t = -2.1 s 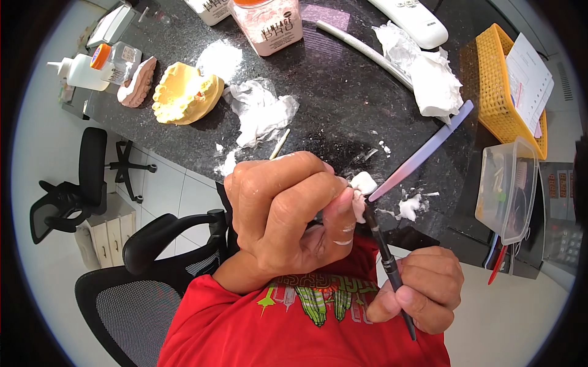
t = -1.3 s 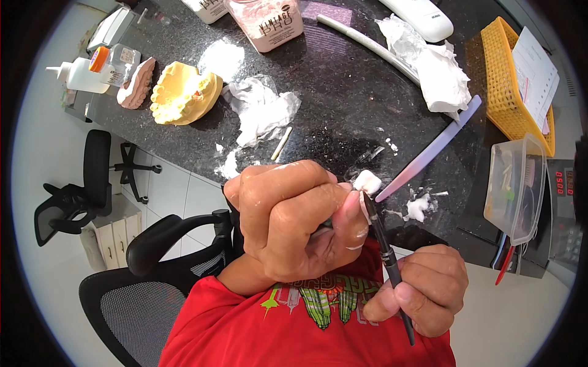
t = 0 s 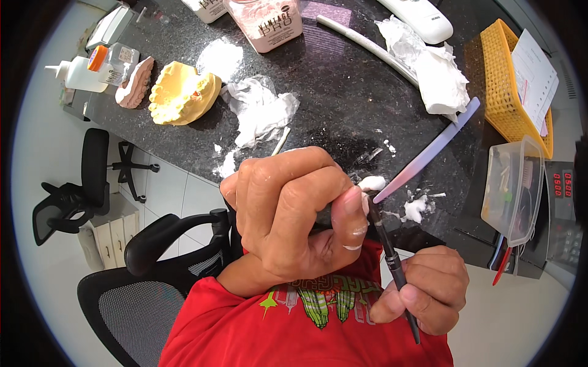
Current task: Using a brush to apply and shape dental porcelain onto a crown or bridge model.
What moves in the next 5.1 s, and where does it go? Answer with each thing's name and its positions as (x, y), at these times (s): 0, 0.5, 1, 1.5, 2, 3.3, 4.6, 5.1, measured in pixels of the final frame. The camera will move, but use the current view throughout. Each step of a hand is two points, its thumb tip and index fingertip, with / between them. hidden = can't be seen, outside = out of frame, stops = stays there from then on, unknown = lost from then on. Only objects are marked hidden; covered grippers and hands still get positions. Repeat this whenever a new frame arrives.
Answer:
black porcelain brush: (394, 264) (392, 263) (391, 262) (395, 265) (395, 265) (430, 263) (406, 263) (408, 263)
right hand: (386, 289)/(410, 291) (384, 283)/(406, 285) (384, 285)/(406, 285) (385, 287)/(409, 288) (382, 288)/(411, 288) (423, 274)/(442, 255) (390, 285)/(415, 275) (392, 283)/(418, 275)

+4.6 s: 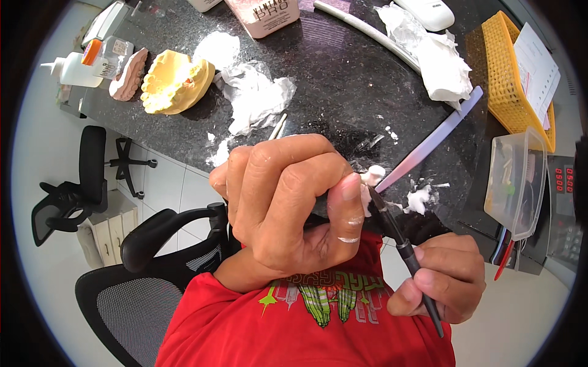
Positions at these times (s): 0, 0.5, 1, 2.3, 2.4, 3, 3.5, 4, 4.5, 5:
black porcelain brush: (409, 257) (411, 257) (407, 255) (409, 255) (411, 254) (407, 255) (415, 257) (491, 257) (526, 190) (449, 235)
small white dental crown: (373, 174) (375, 174) (375, 174) (375, 174) (375, 173) (374, 174) (365, 181) (371, 188) stops
folded white tissue wad: (445, 72) (445, 72) (445, 72) (445, 72) (445, 72) (445, 72) (445, 72) (445, 72) (467, 89) (383, 180)
left hand: (346, 170)/(329, 170) (348, 171)/(332, 170) (349, 171)/(333, 170) (350, 174)/(331, 171) (350, 172)/(331, 170) (347, 173)/(331, 171) (344, 165)/(329, 167) (305, 206)/(288, 203) (266, 232)/(240, 234) (271, 249)/(246, 235)
right hand: (392, 280)/(419, 270) (395, 278)/(422, 269) (395, 278)/(419, 268) (399, 276)/(422, 267) (400, 276)/(424, 267) (397, 278)/(418, 268) (410, 281)/(429, 271) (424, 238)/(449, 225) (487, 113)/(488, 81) (388, 222)/(403, 182)

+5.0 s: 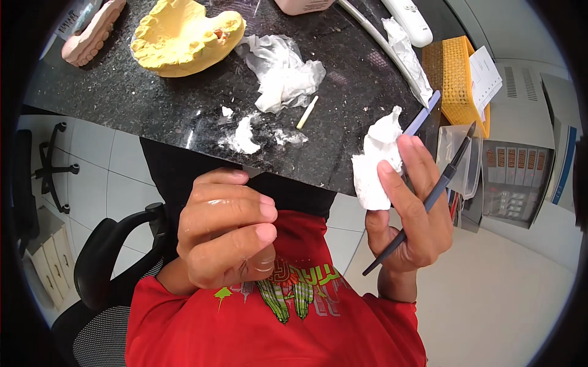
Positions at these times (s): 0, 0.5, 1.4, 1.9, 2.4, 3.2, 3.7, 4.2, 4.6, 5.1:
black porcelain brush: (432, 197) (496, 164) (440, 178) (449, 182) (493, 154) (462, 147) (451, 147) (450, 145) (468, 152) (486, 155)
small white dental crown: (385, 166) (385, 166) (376, 163) (388, 157) (408, 137) (431, 113) (421, 111) (423, 106) (436, 109) (462, 119)
folded white tissue wad: (378, 161) (436, 109) (428, 101) stops
left hand: (285, 239)/(266, 230) (299, 256)/(278, 253) (287, 239)/(285, 248) (287, 244)/(280, 244) (287, 253)/(276, 247) (367, 245)/(377, 215) (339, 226)/(369, 207) (347, 230)/(373, 211) (356, 198)/(378, 181) (386, 134)/(412, 104)
right hand: (380, 195)/(388, 162) (478, 122)/(483, 94) (373, 165)/(399, 128) (391, 159)/(420, 119) (473, 108)/(493, 91) (439, 120)/(446, 117) (425, 121)/(433, 118) (424, 118)/(432, 115) (442, 114)/(445, 116) (467, 120)/(455, 122)

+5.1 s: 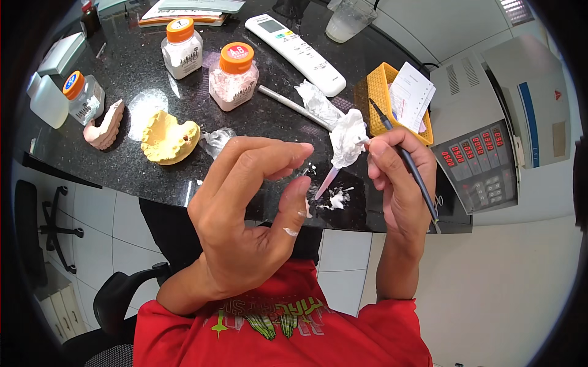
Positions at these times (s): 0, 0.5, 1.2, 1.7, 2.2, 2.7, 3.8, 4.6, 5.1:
black porcelain brush: (407, 161) (403, 162) (402, 157) (388, 164) (389, 174) (417, 161) (419, 149) (387, 163) (383, 160)
small white dental crown: (361, 143) (353, 146) (349, 143) (340, 151) hidden hidden hidden (332, 157) (333, 159)
folded white tissue wad: (348, 138) (348, 138) (348, 138) (348, 138) (348, 138) (348, 138) (355, 163) (344, 175) (344, 176)
left hand: (291, 177)/(297, 152) (300, 170)/(305, 139) (302, 166)/(307, 133) (291, 167)/(286, 133) (288, 154)/(276, 115) (319, 198)/(329, 174) (282, 159)/(282, 138) (309, 168)/(314, 158) (309, 171)/(316, 159)
right hand: (376, 140)/(371, 146) (366, 142)/(363, 150) (361, 139)/(362, 149) (352, 148)/(355, 154) (355, 152)/(360, 160) (392, 119)/(389, 104) (375, 149)/(373, 137) (358, 169)/(355, 149) (352, 162)/(348, 139)

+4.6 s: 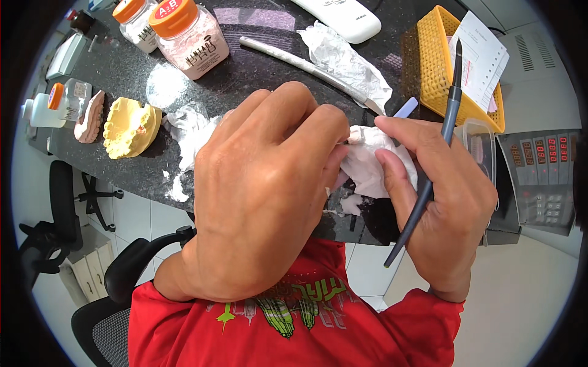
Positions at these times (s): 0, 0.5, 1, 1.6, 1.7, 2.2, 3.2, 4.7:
black porcelain brush: (439, 156) (433, 152) (413, 141) (417, 140) (418, 140) (417, 142) (437, 161) (414, 260)
small white dental crown: (356, 136) (357, 138) (353, 137) (353, 139) (352, 141) (353, 154) (370, 163) (283, 208)
folded white tissue wad: (372, 163) (369, 168) (365, 170) (364, 172) (364, 173) (365, 183) (375, 198) (375, 198)
left hand: (321, 148)/(325, 136) (321, 152)/(330, 137) (316, 153)/(324, 135) (314, 153)/(323, 138) (315, 155)/(323, 140) (317, 159)/(331, 142) (333, 176)/(339, 163) (260, 196)/(252, 196)
right hand: (395, 156)/(392, 127) (385, 146)/(378, 110) (374, 153)/(355, 102) (373, 155)/(357, 108) (373, 156)/(357, 110) (375, 164)/(355, 115) (372, 174)/(370, 109) (430, 316)/(420, 241)

